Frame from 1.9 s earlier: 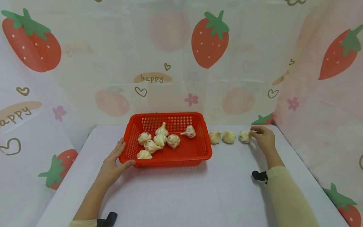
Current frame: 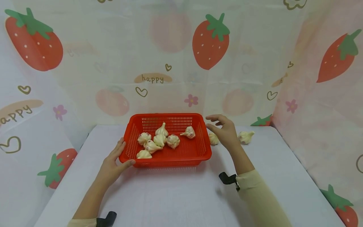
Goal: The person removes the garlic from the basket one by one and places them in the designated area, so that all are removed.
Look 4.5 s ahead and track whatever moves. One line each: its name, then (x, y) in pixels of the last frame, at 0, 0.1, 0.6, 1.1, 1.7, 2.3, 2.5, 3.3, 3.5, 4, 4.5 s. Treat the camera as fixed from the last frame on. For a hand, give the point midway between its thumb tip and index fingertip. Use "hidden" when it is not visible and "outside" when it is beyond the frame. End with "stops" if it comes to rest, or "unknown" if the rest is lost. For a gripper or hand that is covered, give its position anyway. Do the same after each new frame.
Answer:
white garlic bulb: (144, 155) (144, 155) (144, 155) (144, 155) (144, 155) (144, 155) (144, 155) (143, 156) (143, 156) (145, 152) (153, 151)
right hand: (203, 121) (199, 122) (180, 126) (163, 133) (146, 140) (141, 150) (140, 151) (141, 154) (141, 154) (141, 150) (148, 143)

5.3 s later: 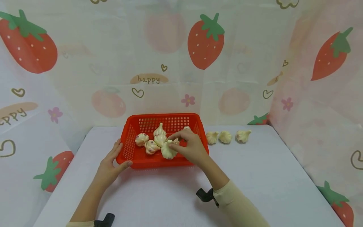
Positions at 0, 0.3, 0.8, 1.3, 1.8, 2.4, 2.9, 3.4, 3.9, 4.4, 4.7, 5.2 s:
white garlic bulb: (168, 150) (181, 152) (199, 155) (210, 149) (224, 142) (242, 139) (254, 139) (259, 137) (263, 135) (262, 133) (259, 135) (257, 135)
right hand: (168, 141) (180, 144) (200, 146) (210, 142) (224, 137) (241, 134) (253, 134) (258, 132) (262, 130) (259, 129) (256, 128) (254, 129)

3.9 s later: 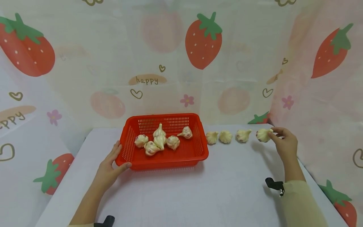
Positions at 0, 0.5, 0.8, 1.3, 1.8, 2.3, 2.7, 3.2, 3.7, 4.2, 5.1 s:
right hand: (262, 129) (259, 128) (257, 128) (255, 128) (255, 129) (259, 128) (257, 129) (241, 128) (219, 125) (192, 128) (165, 132)

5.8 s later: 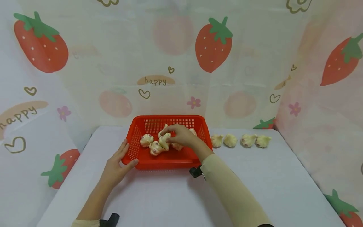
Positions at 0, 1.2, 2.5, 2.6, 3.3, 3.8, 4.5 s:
white garlic bulb: (164, 142) (163, 143) (166, 140) (166, 140) (172, 142) (182, 144) (201, 143)
right hand: (163, 137) (161, 144) (164, 133) (164, 132) (171, 135) (182, 137) (199, 136)

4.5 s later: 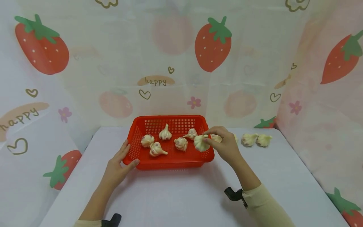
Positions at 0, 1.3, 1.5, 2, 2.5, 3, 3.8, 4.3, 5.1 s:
white garlic bulb: (201, 143) (244, 142) (249, 142) (262, 142) (273, 140) (281, 140) (281, 139) (280, 140) (278, 141)
right hand: (200, 135) (239, 134) (245, 134) (256, 134) (267, 132) (275, 131) (275, 130) (273, 132) (271, 132)

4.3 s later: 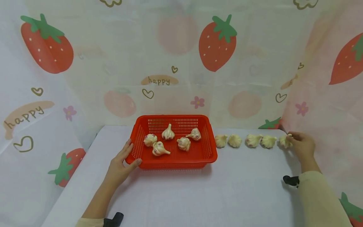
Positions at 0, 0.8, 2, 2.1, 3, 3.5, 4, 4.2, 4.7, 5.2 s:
right hand: (278, 133) (276, 134) (274, 129) (271, 130) (246, 133) (222, 135) (198, 137) (191, 136) (178, 133) (166, 129)

